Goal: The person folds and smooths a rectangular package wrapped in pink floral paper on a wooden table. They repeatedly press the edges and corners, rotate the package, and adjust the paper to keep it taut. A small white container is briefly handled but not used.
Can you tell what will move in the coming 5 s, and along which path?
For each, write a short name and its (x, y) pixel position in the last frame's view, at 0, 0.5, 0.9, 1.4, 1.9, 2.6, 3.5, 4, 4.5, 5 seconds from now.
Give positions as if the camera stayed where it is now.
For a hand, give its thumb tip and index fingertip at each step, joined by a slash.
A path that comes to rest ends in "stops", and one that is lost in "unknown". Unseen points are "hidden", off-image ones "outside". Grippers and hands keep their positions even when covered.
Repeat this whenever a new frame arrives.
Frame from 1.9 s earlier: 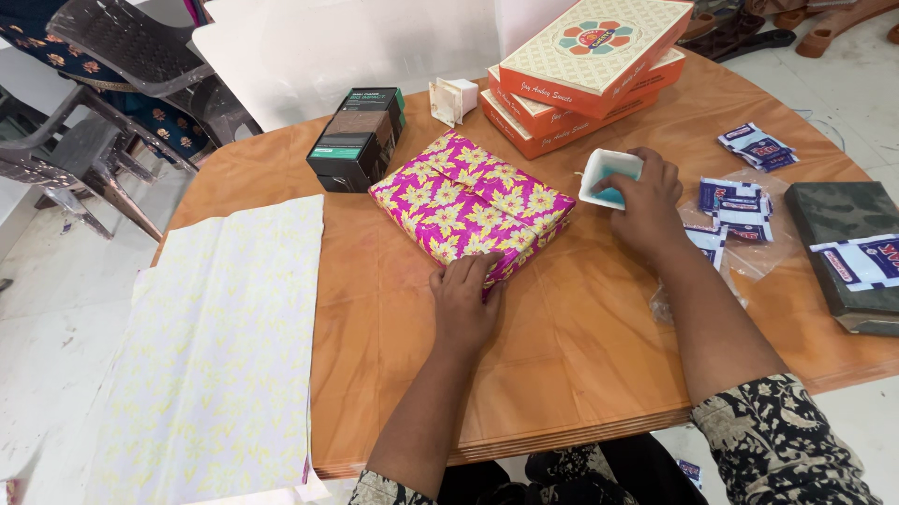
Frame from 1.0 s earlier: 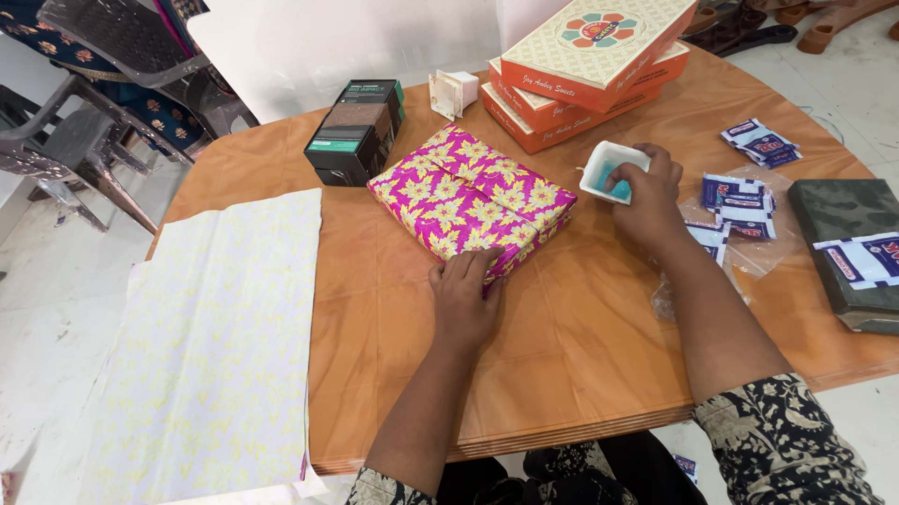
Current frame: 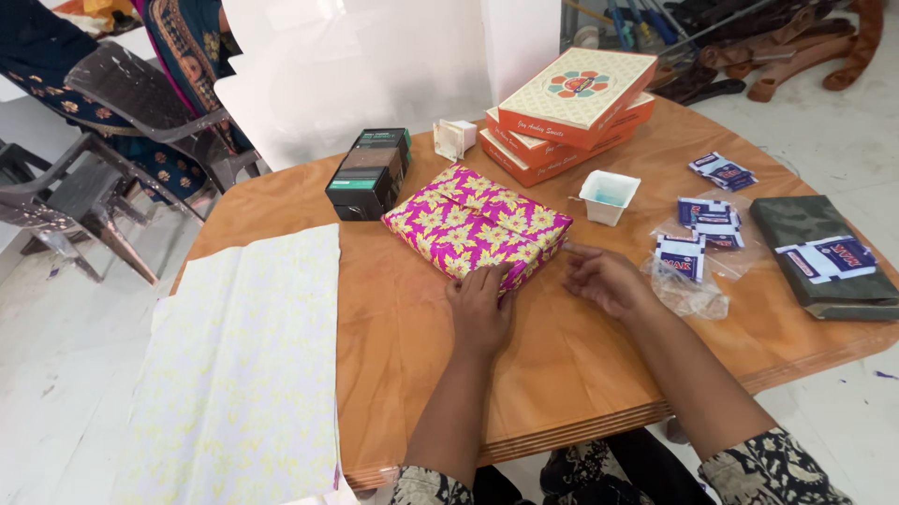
left hand: (512, 292)/(507, 264) (511, 295)/(507, 267) (512, 293)/(506, 267) (512, 295)/(508, 267) (512, 297)/(508, 269) (512, 297)/(506, 266) (509, 295)/(499, 260) (512, 292)/(507, 258) (513, 288)/(489, 250) (501, 293)/(471, 248)
right hand: (579, 273)/(562, 246) (573, 275)/(562, 238) (562, 276)/(554, 235) (578, 281)/(566, 249) (568, 276)/(561, 237) (580, 279)/(564, 253) (555, 300)/(520, 293) (561, 289)/(531, 276) (534, 291)/(524, 251) (534, 299)/(501, 295)

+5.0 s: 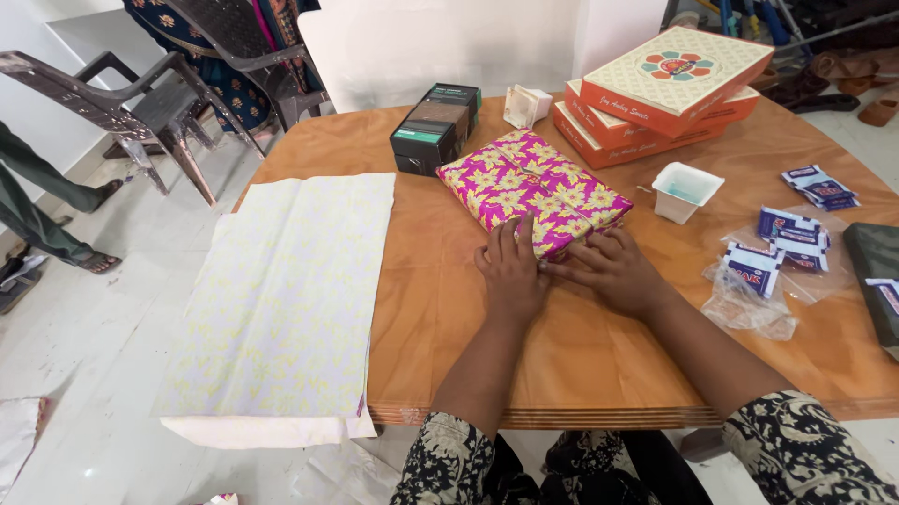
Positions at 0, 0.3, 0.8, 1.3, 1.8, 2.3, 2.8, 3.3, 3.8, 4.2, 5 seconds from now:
left hand: (548, 265)/(528, 213) (552, 269)/(528, 215) (552, 269)/(528, 215) (551, 268)/(529, 214) (553, 269)/(530, 216) (561, 285)/(542, 229) (508, 254)/(469, 222) (510, 250)/(470, 219) (546, 265)/(520, 219) stops
right hand: (581, 276)/(548, 266) (574, 274)/(546, 263) (583, 273)/(554, 261) (573, 272)/(545, 259) (572, 273)/(548, 254) (575, 272)/(566, 252) (563, 278)/(541, 252) (588, 275)/(573, 261) (581, 284)/(558, 268) (575, 284)/(557, 264) (556, 301)/(570, 256)

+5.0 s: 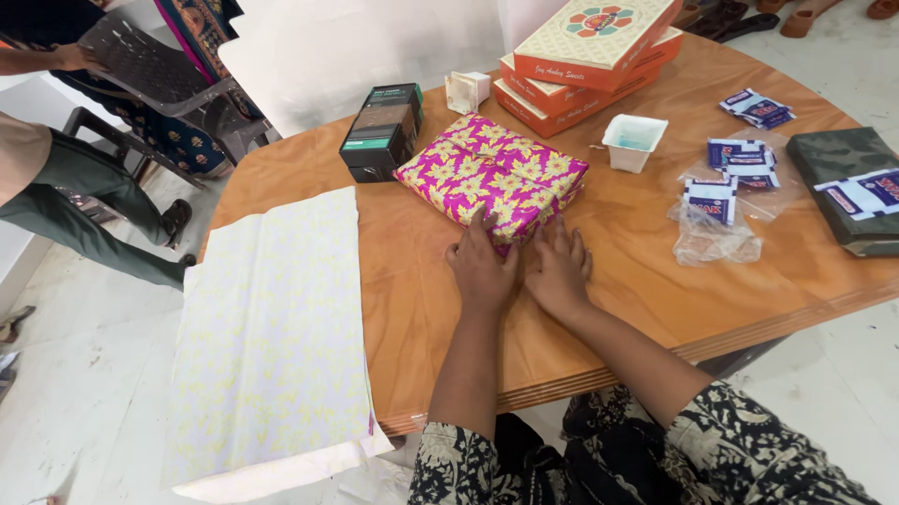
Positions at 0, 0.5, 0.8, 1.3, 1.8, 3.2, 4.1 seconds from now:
right hand: (534, 275)/(537, 229) (539, 270)/(536, 235) (537, 270)/(539, 229) (528, 270)/(523, 240) (526, 273)/(526, 242) (523, 282)/(515, 259) (512, 270)/(513, 238)

